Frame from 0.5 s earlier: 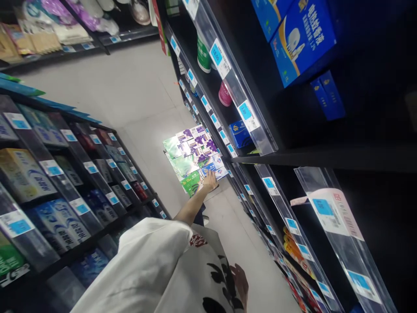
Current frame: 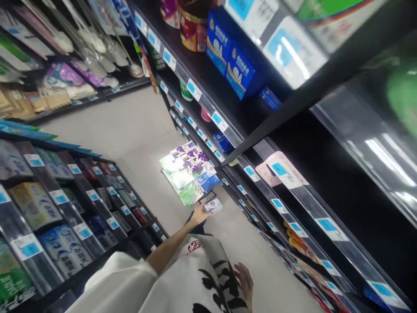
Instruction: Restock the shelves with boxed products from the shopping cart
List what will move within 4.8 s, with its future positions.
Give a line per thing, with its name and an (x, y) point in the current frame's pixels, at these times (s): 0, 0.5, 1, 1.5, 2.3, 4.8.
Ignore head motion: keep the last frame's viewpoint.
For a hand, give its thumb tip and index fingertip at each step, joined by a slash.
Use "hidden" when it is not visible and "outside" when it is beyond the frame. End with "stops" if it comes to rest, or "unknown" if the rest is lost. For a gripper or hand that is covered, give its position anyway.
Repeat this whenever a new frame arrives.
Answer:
white Safeguard soap box: (212, 206) (267, 293) outside outside outside hidden
left hand: (211, 214)/(209, 209) (257, 304)/(269, 283) outside outside outside unknown
right hand: (242, 269)/(239, 265) (281, 306)/(276, 283) outside outside outside unknown

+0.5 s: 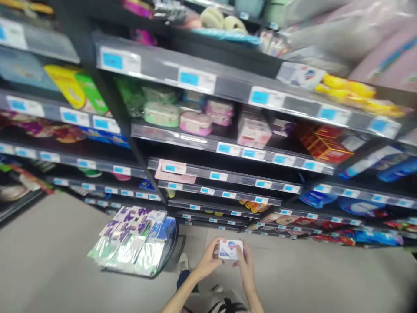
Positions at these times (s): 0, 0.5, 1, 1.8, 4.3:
white Safeguard soap box: (230, 250) (273, 292) (279, 284) (256, 276) (364, 58)
left hand: (224, 264)/(226, 242) (266, 294)/(256, 264) (272, 288)/(264, 266) (244, 262)/(258, 257) unknown
right hand: (237, 246)/(240, 240) (293, 288)/(281, 277) (295, 291)/(289, 278) (262, 309)/(261, 306) (383, 73)/(382, 45)

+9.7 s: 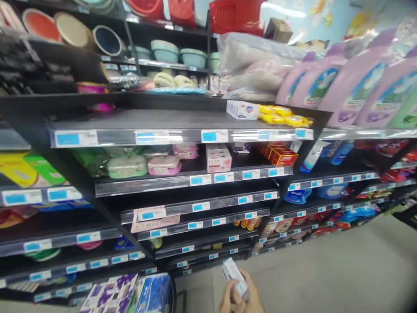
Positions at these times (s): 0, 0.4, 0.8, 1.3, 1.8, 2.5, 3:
white Safeguard soap box: (235, 276) (273, 302) outside outside outside outside outside
right hand: (233, 287)/(234, 270) (285, 301)/(276, 290) (305, 307)/(286, 304) (309, 311)/(291, 303) outside/(287, 302) outside outside

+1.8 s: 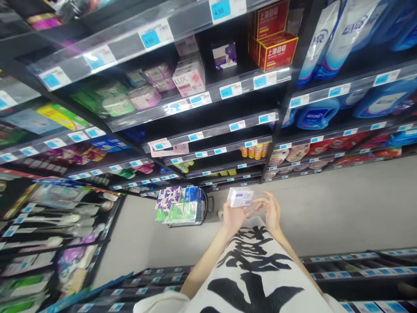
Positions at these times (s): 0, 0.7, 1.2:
left hand: (232, 199)/(245, 193) (230, 202)/(239, 192) (249, 219)/(232, 190)
right hand: (271, 197)/(261, 193) (262, 199)/(254, 200) (255, 203)/(248, 200)

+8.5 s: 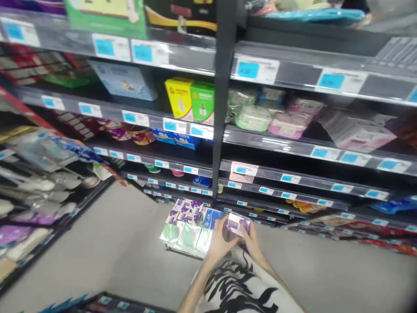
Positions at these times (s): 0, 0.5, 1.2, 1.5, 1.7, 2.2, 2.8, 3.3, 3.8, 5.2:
purple and white LUX soap box: (238, 224) (244, 230) (230, 234) (230, 234) (229, 231) (230, 242) (238, 244) (277, 237) (402, 193) (386, 128)
left hand: (236, 236)/(230, 216) (236, 237)/(234, 225) (221, 239)/(224, 225) (220, 238)/(222, 223) (220, 234)/(218, 222) (220, 232)/(222, 234) (228, 242)/(225, 237) (273, 235)/(266, 230) (314, 239)/(311, 238) (309, 253)/(308, 252)
right hand: (241, 223)/(240, 218) (254, 225)/(246, 226) (240, 241)/(235, 237) (235, 238)/(235, 234) (234, 238)/(235, 228) (235, 234)/(235, 247) (244, 252)/(243, 241) (282, 244)/(278, 236) (405, 201)/(397, 185) (387, 126)/(379, 124)

